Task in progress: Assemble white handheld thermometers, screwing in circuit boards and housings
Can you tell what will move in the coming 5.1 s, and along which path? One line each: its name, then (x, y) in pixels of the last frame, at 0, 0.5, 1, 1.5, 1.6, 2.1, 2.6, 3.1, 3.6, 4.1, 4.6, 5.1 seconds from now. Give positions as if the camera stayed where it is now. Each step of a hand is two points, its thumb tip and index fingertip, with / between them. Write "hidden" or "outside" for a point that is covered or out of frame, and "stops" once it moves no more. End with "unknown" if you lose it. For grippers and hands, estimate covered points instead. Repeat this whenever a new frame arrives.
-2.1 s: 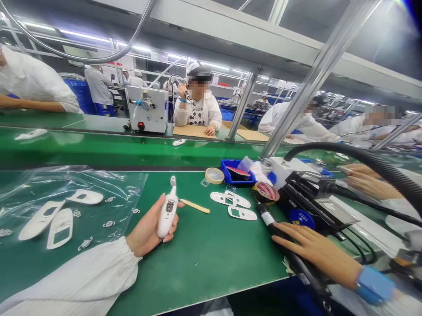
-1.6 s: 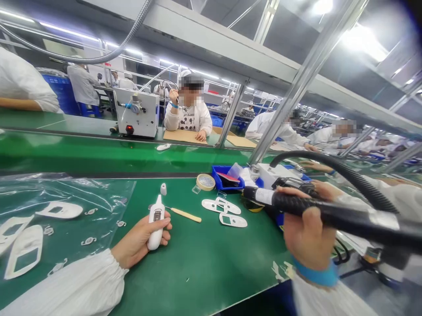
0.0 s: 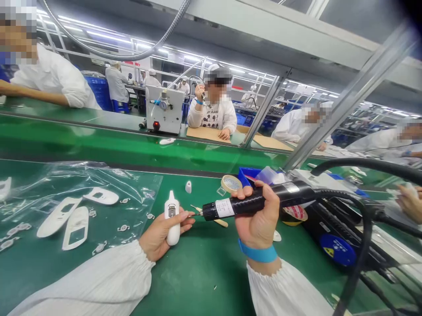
white handheld thermometer: (172, 218) (174, 219) (173, 218) (174, 220) (174, 220) (178, 222) (179, 223) (179, 224) (179, 224) (179, 223) (178, 223) (175, 220)
black electric screwdriver: (257, 201) (255, 202) (256, 205) (259, 206) (261, 206) (266, 212) (255, 216) (252, 224) (292, 192) (261, 169) (260, 168) (275, 181)
left hand: (189, 212)/(185, 211) (191, 218)/(186, 213) (189, 216)/(184, 211) (189, 216)/(185, 214) (190, 216)/(186, 214) (179, 201)/(191, 212) (180, 202)/(192, 212) (181, 203)/(192, 215) (187, 205)/(192, 213) (192, 212)/(191, 212) stops
right hand: (266, 186)/(259, 186) (263, 189)/(255, 188) (266, 193)/(257, 190) (266, 196)/(260, 191) (265, 196)/(260, 191) (264, 205)/(259, 195) (248, 211)/(247, 200) (233, 224)/(237, 212) (276, 181)/(282, 176) (252, 160)/(258, 159) (253, 159)/(259, 158) (269, 169)/(272, 168)

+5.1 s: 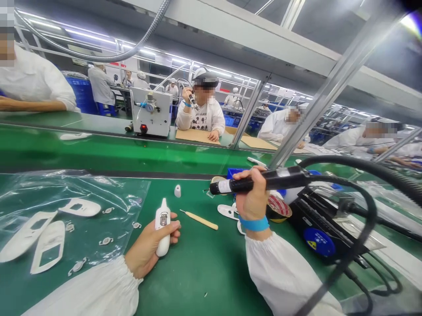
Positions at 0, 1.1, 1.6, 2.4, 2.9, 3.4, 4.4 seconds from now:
white handheld thermometer: (163, 228) (161, 225) (168, 230) (168, 231) (168, 232) (167, 232) (139, 221)
black electric screwdriver: (258, 182) (242, 207) (238, 219) (235, 222) (234, 229) (258, 240) (290, 255)
left hand: (179, 221)/(176, 215) (173, 213)/(175, 213) (166, 207)/(182, 219) (168, 208)/(183, 221) (169, 209)/(184, 220) (179, 220)/(182, 219) (144, 206)/(152, 207)
right hand: (253, 171)/(256, 169) (243, 198)/(239, 192) (231, 215)/(230, 203) (226, 219)/(227, 209) (217, 227)/(222, 216) unknown

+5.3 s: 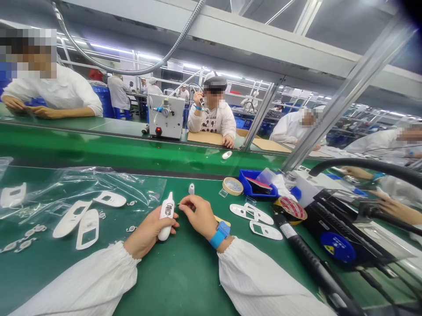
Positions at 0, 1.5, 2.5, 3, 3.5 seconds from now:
white handheld thermometer: (166, 217) (167, 214) (167, 227) (168, 184) (171, 160)
wooden-handled pick tool: (207, 217) hidden (216, 219) stops
small white probe cap: (191, 189) (191, 188) (179, 205) (172, 173) (166, 155)
left hand: (176, 218)/(176, 210) (177, 211)/(178, 207) (180, 213)/(179, 224) (179, 179)/(177, 182) (189, 199)/(189, 188)
right hand: (180, 207)/(179, 208) (186, 193)/(186, 184) (180, 204)/(174, 195) (182, 208)/(180, 204) (179, 213)/(176, 215)

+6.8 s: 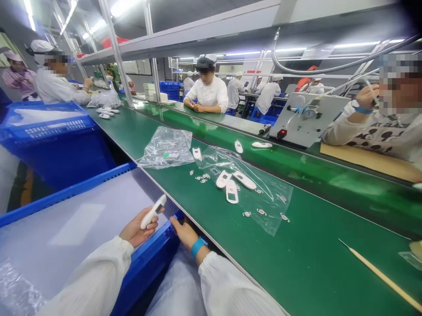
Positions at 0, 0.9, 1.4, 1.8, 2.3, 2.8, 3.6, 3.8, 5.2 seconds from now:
wooden-handled pick tool: (379, 274) hidden hidden hidden (370, 259) (374, 249) (376, 258) (370, 257) (397, 257)
white handheld thermometer: (153, 212) (345, 238) (355, 246) (357, 235) (337, 219) (333, 219) (351, 231) (337, 209) (350, 247)
small white probe cap: (162, 200) (373, 224) (385, 237) (370, 221) (353, 205) (347, 204) (373, 220) (353, 203) (370, 231)
left hand: (154, 209)/(162, 210) (373, 238)/(366, 248) (389, 251)/(368, 257) (377, 251)/(364, 237) (347, 214)/(353, 224) (354, 216)/(348, 222) (374, 227)/(356, 238) (358, 221)/(340, 222) (361, 232)/(373, 254)

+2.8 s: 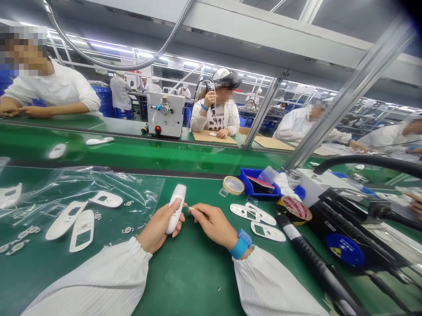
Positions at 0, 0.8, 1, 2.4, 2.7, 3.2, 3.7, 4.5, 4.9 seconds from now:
black electric screwdriver: (309, 253) (309, 253) (309, 253) (396, 260) (311, 217) (251, 215) (247, 219) (272, 223) (276, 234)
wooden-handled pick tool: (202, 213) (203, 220) (204, 218) (210, 211) stops
white handheld thermometer: (175, 209) (182, 214) (176, 198) (187, 226) (185, 227) (185, 228) (185, 227) (182, 220) (185, 224)
small white probe cap: (180, 190) (191, 196) (183, 187) (194, 204) (191, 205) (191, 206) (190, 205) (185, 200) (190, 203)
left hand: (182, 200)/(186, 203) (189, 204)/(189, 216) (185, 201)/(182, 206) (188, 210)/(200, 219) (187, 212)/(198, 220) (185, 211)/(194, 225) (186, 212)/(194, 225) (196, 226)/(192, 214) (201, 236)/(197, 222)
right hand: (193, 209)/(188, 215) (189, 212)/(190, 225) (193, 211)/(191, 216) outside (415, 247)/(314, 186) (298, 235)/(243, 191) (290, 244)/(233, 203) (350, 258)/(259, 198) (372, 296)/(260, 203)

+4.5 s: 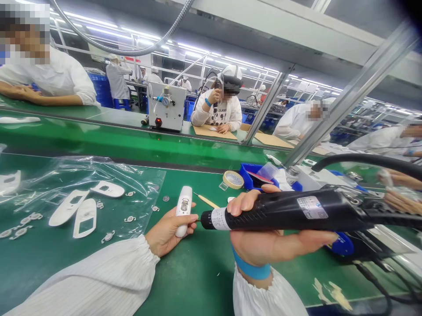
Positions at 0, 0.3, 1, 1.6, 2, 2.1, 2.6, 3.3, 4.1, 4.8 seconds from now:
black electric screwdriver: (277, 212) (282, 221) (255, 230) (304, 237) (321, 238) (346, 250) outside (308, 249) stops
white handheld thermometer: (183, 211) (187, 214) (189, 213) (188, 216) (188, 213) (188, 211) (232, 154) (196, 224) (161, 258) (181, 218)
small white probe cap: (187, 191) (192, 194) (192, 198) (193, 196) (195, 192) (196, 191) (239, 144) (212, 208) (253, 191) (201, 184)
left hand: (198, 217)/(193, 205) (202, 225)/(198, 213) (205, 232)/(202, 219) (202, 228)/(199, 213) (203, 223)/(199, 208) (204, 222)/(199, 207) (242, 167)/(239, 164) (209, 220)/(207, 224) (176, 253)/(181, 252) (182, 227)/(185, 219)
right hand: (351, 244)/(264, 188) (373, 276)/(267, 192) (321, 277)/(238, 210) (409, 296)/(288, 204) outside/(310, 208) outside/(330, 215) (393, 272)/(407, 247) (328, 252)/(306, 240) (249, 180)/(236, 191) (191, 207)/(188, 196)

